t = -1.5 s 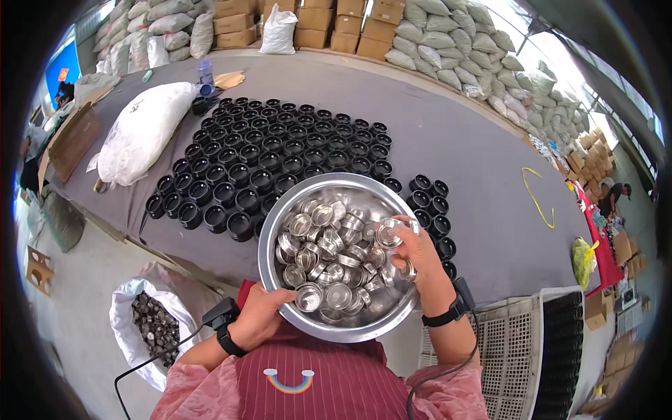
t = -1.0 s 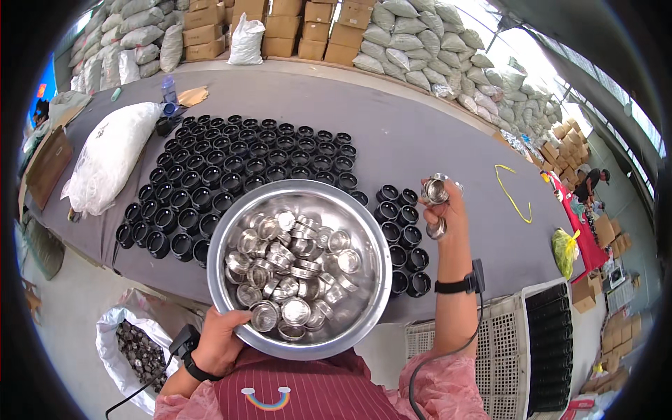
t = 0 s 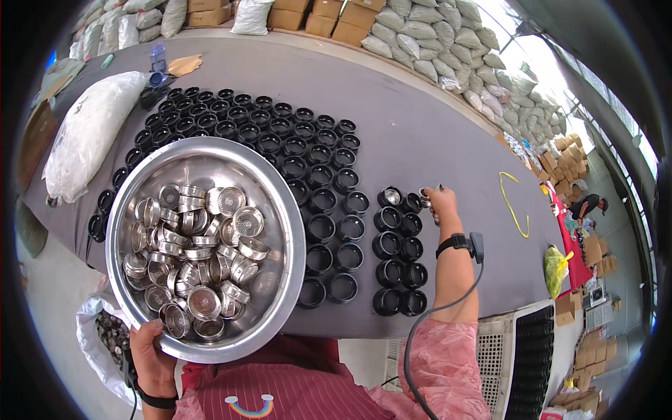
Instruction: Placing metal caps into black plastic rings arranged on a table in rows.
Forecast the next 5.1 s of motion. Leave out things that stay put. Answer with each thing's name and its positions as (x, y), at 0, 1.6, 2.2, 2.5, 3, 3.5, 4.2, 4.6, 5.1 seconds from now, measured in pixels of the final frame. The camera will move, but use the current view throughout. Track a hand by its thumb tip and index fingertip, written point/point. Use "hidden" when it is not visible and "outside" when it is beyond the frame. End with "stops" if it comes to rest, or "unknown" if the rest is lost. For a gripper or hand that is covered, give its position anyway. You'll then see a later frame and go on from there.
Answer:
steel bowl of metal caps: (206, 250) (204, 257) (210, 268) (206, 273) (226, 287) (259, 314) (274, 314) (265, 307) (221, 288)
handful of metal caps: (429, 199) (425, 193) (414, 209) (416, 210) (418, 228) hidden hidden hidden hidden
handful of metal caps: hidden hidden hidden hidden hidden hidden (293, 285) (394, 272) (430, 273)
left hand: (157, 327)/(153, 301) (159, 331)/(155, 310) (162, 340)/(157, 317) (162, 348)/(156, 323) (184, 350)/(184, 340) (215, 362)/(215, 339) (226, 361)/(228, 337) (215, 361)/(214, 339) (174, 346)/(173, 352)
right hand: (425, 189)/(431, 196) (427, 193)/(430, 181) (404, 202)/(409, 201) (405, 204)/(413, 204) (405, 234)/(426, 221) (272, 305)/(254, 272) (293, 300)/(285, 284) (402, 266)/(400, 250) (430, 265)/(427, 259)

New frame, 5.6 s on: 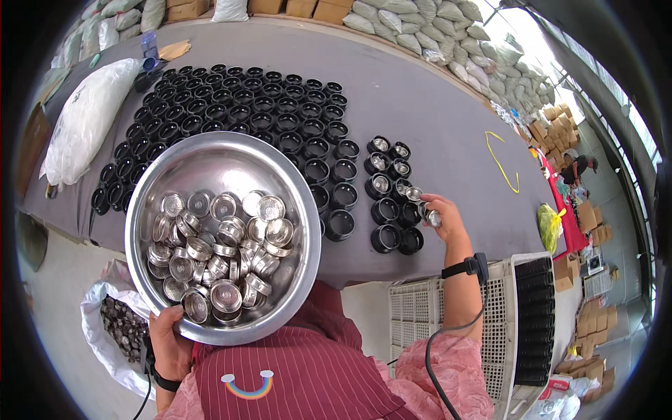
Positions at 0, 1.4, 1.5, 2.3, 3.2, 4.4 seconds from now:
handful of metal caps: (424, 208) (414, 209) (415, 210) (400, 202) (424, 230) (414, 238)
left hand: (177, 310)/(179, 314) (180, 311)/(179, 316) (180, 311)/(179, 315) (173, 309)/(177, 311) (176, 317)/(170, 296) (171, 316)/(168, 296)
right hand: (429, 205)/(421, 197) (421, 204)/(425, 204) (421, 206)/(425, 206) (400, 199)/(395, 193) (421, 216)/(419, 214) (411, 248)/(412, 242)

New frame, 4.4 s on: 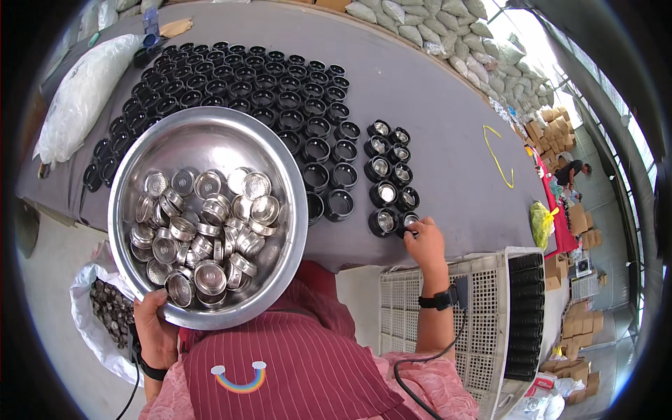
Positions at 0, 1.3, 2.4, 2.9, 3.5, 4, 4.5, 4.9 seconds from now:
steel bowl of metal caps: (208, 218) (159, 234) (137, 241) (138, 241) (151, 234) (160, 229) (166, 227) (170, 225)
handful of metal caps: (411, 224) (336, 199) (315, 199) (299, 188) hidden hidden hidden hidden
left hand: (162, 297)/(159, 277) (137, 310)/(131, 289) (136, 312)/(129, 292) (132, 320)/(128, 303) (140, 308)/(133, 287) (153, 296)/(150, 281) (157, 293)/(155, 278) (160, 295)/(159, 279)
right hand: (407, 233)/(408, 227) (341, 174)/(334, 176) (314, 199)/(315, 186) (301, 180)/(303, 177) (207, 264)/(188, 221) (190, 299)/(144, 303) (194, 287)/(163, 294) (183, 287)/(165, 289)

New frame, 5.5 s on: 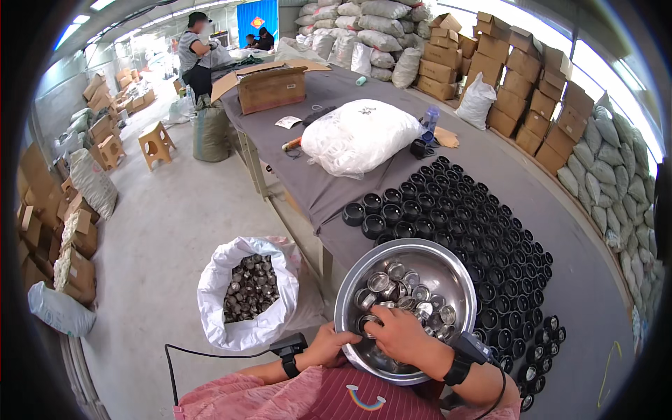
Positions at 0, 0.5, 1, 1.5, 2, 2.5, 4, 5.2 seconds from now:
steel bowl of metal caps: (405, 304) (408, 312) (410, 312) (368, 287) (360, 282) (354, 281) (351, 282) (343, 283)
handful of metal caps: (371, 325) (397, 304) (446, 313) (525, 335) (531, 342) (527, 352) (528, 320) (512, 295)
left hand: (357, 337)/(361, 327) (359, 339)/(366, 324) (355, 338)/(362, 326) (307, 319)/(311, 300) (297, 316)/(302, 299) (293, 317)/(298, 303) (291, 317)/(295, 303) (286, 324)/(289, 307)
right hand: (380, 341)/(371, 328) (389, 316)/(394, 301) (454, 291)/(438, 287) (514, 343)/(526, 336) (521, 346)/(529, 346) (527, 348)/(529, 348) (522, 328)/(525, 323) (512, 285)/(515, 289)

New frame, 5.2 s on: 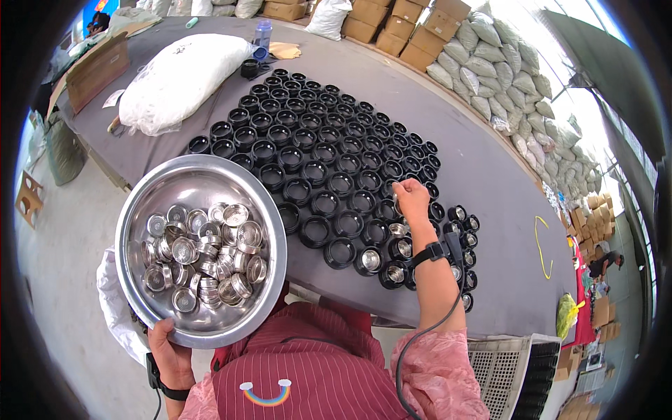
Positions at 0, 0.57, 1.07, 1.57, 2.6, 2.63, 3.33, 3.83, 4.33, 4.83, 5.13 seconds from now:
steel bowl of metal caps: (201, 251) (199, 251) (199, 250) (197, 251) (228, 262) (228, 261) (212, 258) (204, 258) (201, 253) stops
handful of metal caps: (398, 195) (396, 218) (390, 224) (404, 223) hidden hidden hidden hidden hidden hidden hidden
handful of metal caps: hidden hidden hidden hidden hidden hidden (362, 222) (360, 209) (321, 229) (356, 225) (355, 224)
left hand: (171, 326)/(166, 305) (168, 322)/(164, 304) (168, 320)/(166, 302) (167, 320)/(163, 300) (198, 328)/(191, 305) (199, 328)/(192, 305) (182, 326)/(177, 305) (174, 325)/(169, 307) (173, 322)/(167, 302) stops
right hand: (394, 184)/(399, 188) (391, 195)/(396, 194) (390, 232)/(390, 226) (399, 234)/(400, 229) (285, 258)/(261, 238) (284, 257)/(262, 241) (358, 218)/(358, 199) (359, 204)/(357, 191) (329, 233)/(319, 219) (363, 232)/(358, 230) (364, 234)/(360, 229)

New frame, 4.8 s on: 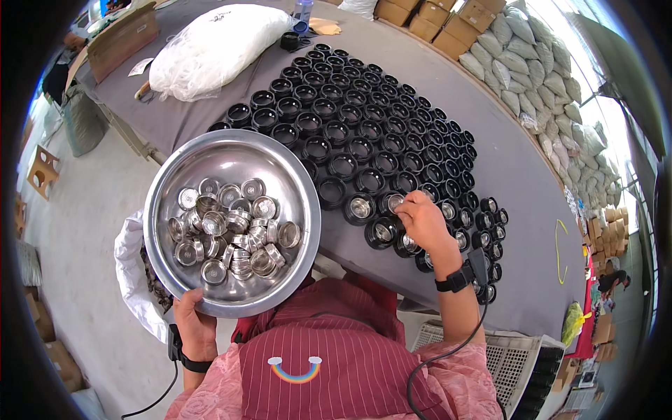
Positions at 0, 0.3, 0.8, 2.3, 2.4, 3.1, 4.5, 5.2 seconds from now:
steel bowl of metal caps: (232, 223) (236, 224) (237, 224) (254, 222) (252, 222) (246, 220) (302, 257) (337, 200)
handful of metal caps: (397, 206) (396, 206) (392, 187) (400, 182) (403, 182) (388, 165) hidden hidden
left hand: (194, 292)/(192, 272) (199, 293)/(195, 272) (200, 294)/(195, 273) (210, 290)/(209, 269) (208, 290)/(207, 269) (206, 291)/(202, 272) (246, 306)/(246, 293) (270, 252)/(272, 224)
right hand: (403, 214)/(399, 211) (404, 216)/(401, 210) (397, 197)/(397, 193) (384, 190)/(398, 187) (396, 182)/(410, 181) (387, 167)/(391, 162) (356, 278)/(317, 249) (363, 240)/(342, 220)

